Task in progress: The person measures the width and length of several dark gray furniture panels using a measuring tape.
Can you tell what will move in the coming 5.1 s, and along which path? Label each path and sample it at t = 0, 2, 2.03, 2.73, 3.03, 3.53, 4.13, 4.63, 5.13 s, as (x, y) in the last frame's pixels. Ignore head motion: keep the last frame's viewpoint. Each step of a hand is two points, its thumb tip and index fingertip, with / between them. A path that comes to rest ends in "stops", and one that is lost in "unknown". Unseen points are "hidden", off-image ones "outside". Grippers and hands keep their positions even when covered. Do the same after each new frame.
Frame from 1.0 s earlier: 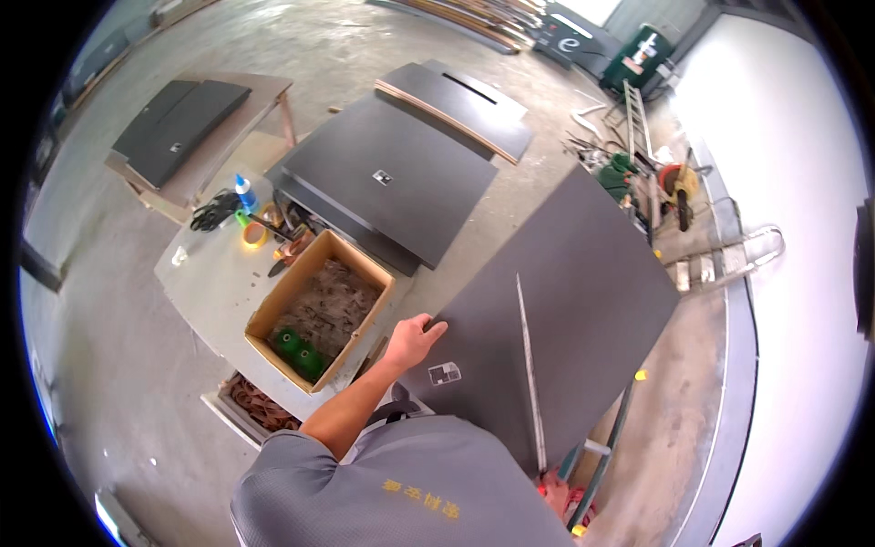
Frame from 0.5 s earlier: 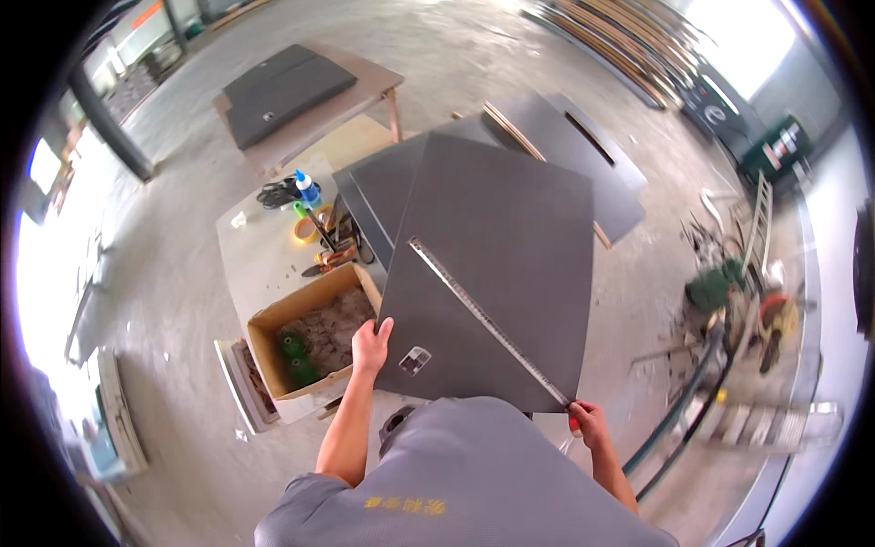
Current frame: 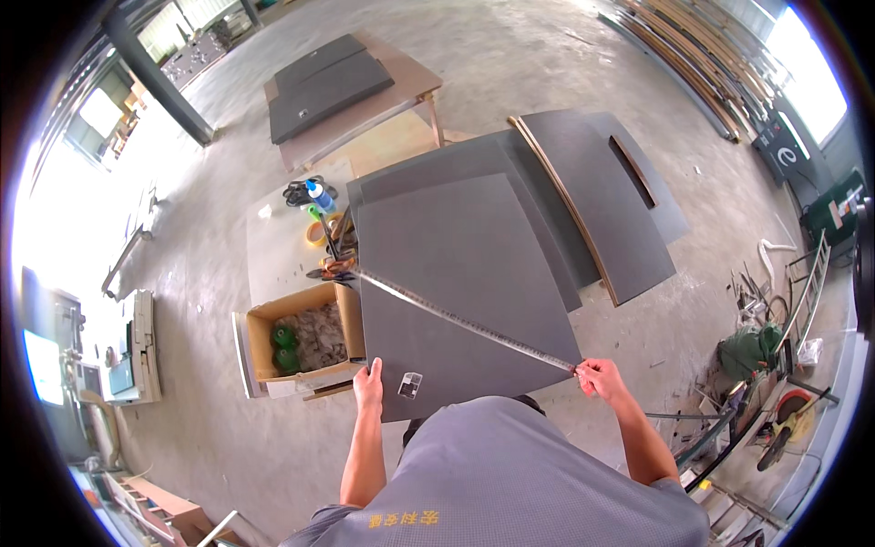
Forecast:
large dark gray panel: (458, 290) (461, 256) (460, 255) (468, 259) stops
red tape measure: (582, 373) (562, 309) (561, 310) (566, 308) (560, 300) (563, 302) stops
left hand: (378, 360)/(381, 374) (420, 353)/(414, 347) (420, 353)/(415, 347) (424, 378)/(405, 338) (421, 370)/(405, 331) (424, 370)/(405, 332) (404, 353)/(399, 360) stops
right hand: (580, 369)/(577, 378) (557, 304)/(559, 311) (556, 304)/(559, 310) (561, 296)/(558, 299) (556, 290)/(561, 282) (560, 291)/(559, 288) (561, 290)/(562, 293) (560, 292)/(559, 297) (559, 293)/(564, 291)

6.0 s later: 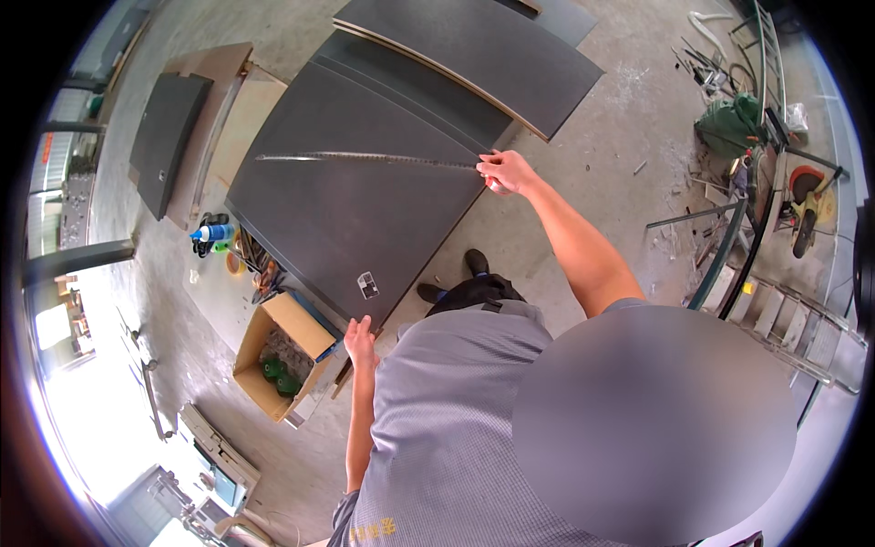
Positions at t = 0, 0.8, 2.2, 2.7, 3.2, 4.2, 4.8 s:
large dark gray panel: (357, 191) (352, 191) (339, 207) (340, 208) (337, 218) stops
red tape measure: (491, 179) (496, 181) (509, 175) (511, 173) (529, 171) (500, 148) (500, 146)
left hand: (367, 317)/(359, 316) (363, 322)/(356, 320) (368, 321)/(359, 318) (366, 322)/(357, 320) (352, 330)/(353, 326) (374, 323)/(368, 323) (373, 324)/(371, 323)
right hand: (479, 166)/(486, 174) (485, 169)/(490, 178) (492, 161)/(494, 168) (493, 163)/(498, 169) (509, 172)/(518, 169) (484, 147)/(502, 147) (483, 146)/(496, 146)

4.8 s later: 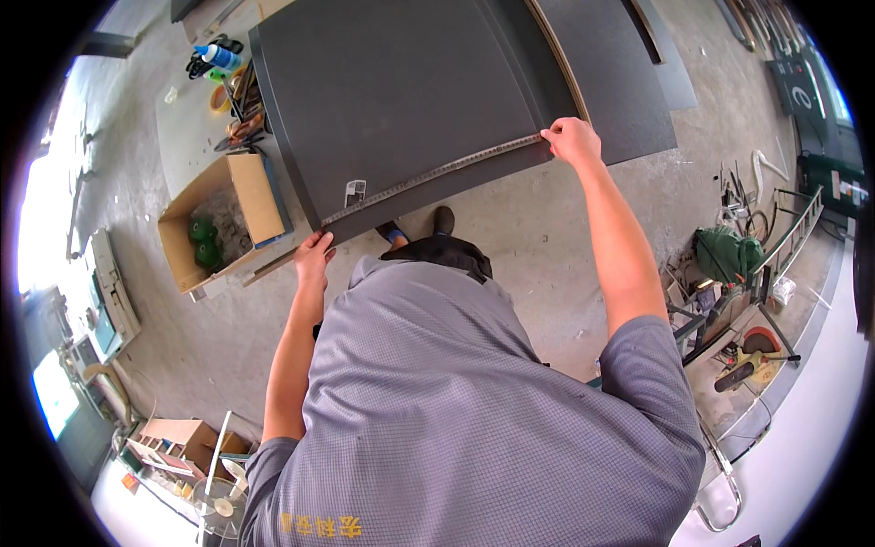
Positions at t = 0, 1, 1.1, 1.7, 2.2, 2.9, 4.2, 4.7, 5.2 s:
red tape measure: (559, 142) (555, 227) (534, 251) (402, 405) (357, 420) (353, 414) (375, 391) (288, 377) (234, 330)
left hand: (329, 234)/(327, 231) (331, 239)/(324, 232) (327, 236)/(315, 225) (321, 263)/(332, 252) (326, 287)/(338, 282) (329, 297)/(340, 294) (242, 349)/(244, 341) (213, 386)/(216, 384) (206, 374)/(209, 373)
right hand: (545, 132)/(554, 140) (547, 207)/(541, 214) (528, 231)/(520, 237) (410, 389)/(400, 390) (364, 409)/(357, 410) (362, 404)/(354, 403) (369, 380)/(367, 384) (279, 367)/(284, 367) (228, 324)/(234, 330)

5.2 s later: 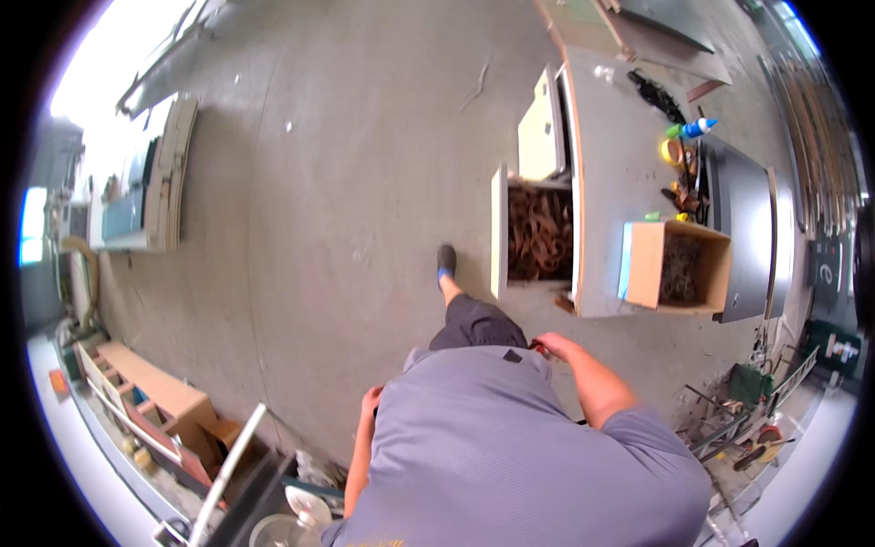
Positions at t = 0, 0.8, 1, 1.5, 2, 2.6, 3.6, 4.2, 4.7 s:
red tape measure: (541, 350) (492, 232) (482, 220) (512, 35) outside outside outside outside outside
left hand: (385, 388)/(383, 385) (307, 183)/(309, 185) (306, 105)/(307, 108) (409, 0)/(410, 5) outside outside outside stops
right hand: (532, 341)/(529, 350) (484, 217)/(484, 225) (474, 203)/(468, 210) (508, 24)/(504, 32) outside outside outside stops

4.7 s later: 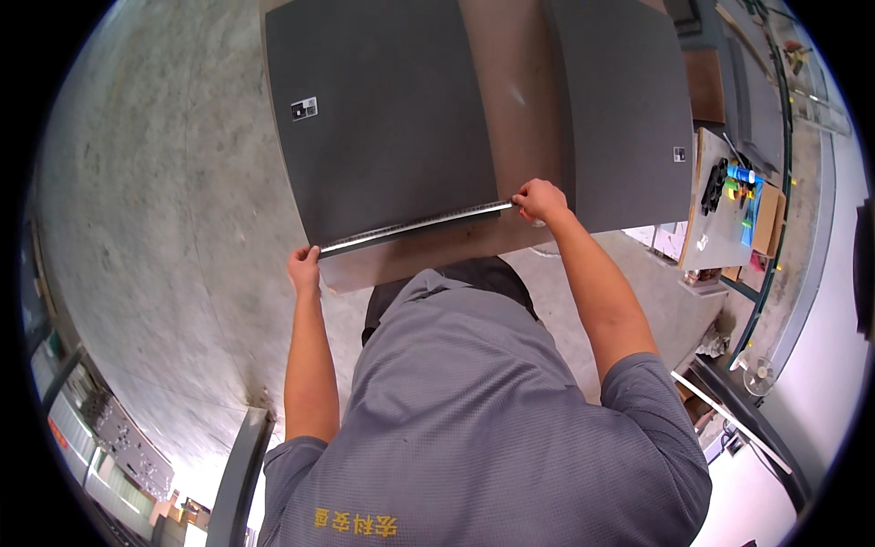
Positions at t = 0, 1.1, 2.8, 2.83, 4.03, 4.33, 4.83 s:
red tape measure: (526, 208) (494, 266) (590, 320) (596, 317) (662, 233) (653, 241) (627, 257)
stacked dark gray panels with label: (629, 112) (629, 112) (629, 112) (629, 112) (638, 112) (628, 113) (613, 136)
left hand: (315, 246)/(310, 247) (371, 201)/(372, 204) (555, 144)/(534, 139) (553, 144)/(532, 139) (550, 180)/(529, 197) (544, 164)/(508, 175) (539, 199)/(502, 209)
right hand: (516, 200)/(521, 201) (487, 254)/(485, 260) (597, 309)/(589, 313) (602, 304)/(594, 308) (667, 205)/(666, 195) (657, 214)/(656, 214) (638, 230)/(625, 232)

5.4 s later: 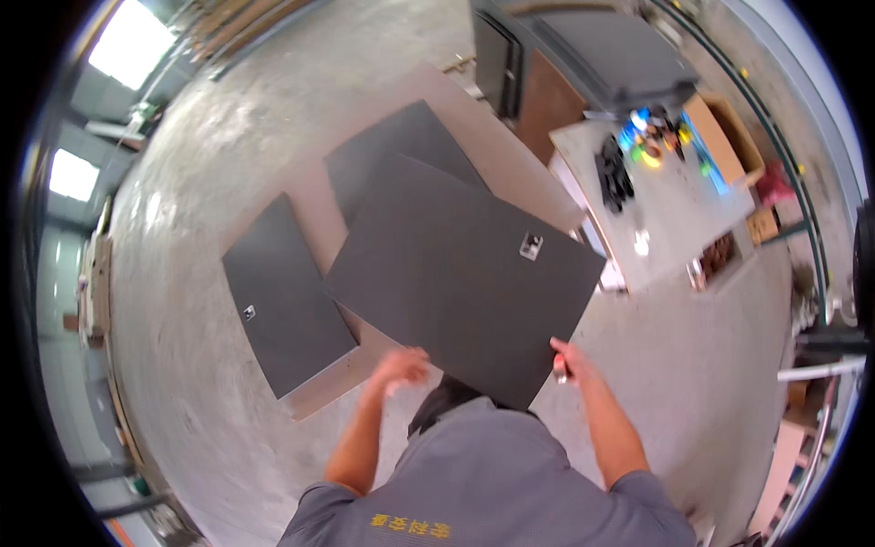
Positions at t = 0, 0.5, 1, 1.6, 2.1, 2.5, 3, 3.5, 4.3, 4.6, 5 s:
red tape measure: (561, 369) (570, 386) (568, 387) (583, 419) (651, 447) (689, 442) (737, 417) (791, 358) (812, 246) (801, 183) (771, 132)
stacked dark gray panels with label: (462, 280) (470, 301) (468, 298) (509, 294) (613, 308) (670, 319) (734, 310) (772, 270) (779, 185) (764, 149) (739, 120)
left hand: (417, 354)/(420, 359) (348, 261)/(341, 271) (344, 248)/(349, 262) (357, 214)/(362, 219) (485, 207)/(482, 205) (606, 195)/(590, 188) (719, 200)/(703, 192) (753, 189)/(734, 191) (759, 156)/(745, 163) (755, 147)/(746, 148) (748, 132)/(739, 148)
right hand: (552, 342)/(545, 352) (565, 348)/(562, 358) (571, 346)/(565, 361) (604, 384)/(601, 383) (677, 422)/(670, 417) (712, 422)/(705, 420) (752, 404)/(744, 405) (800, 338)/(794, 340) (813, 225)/(807, 227) (797, 163)/(792, 165) (764, 117)/(760, 124)

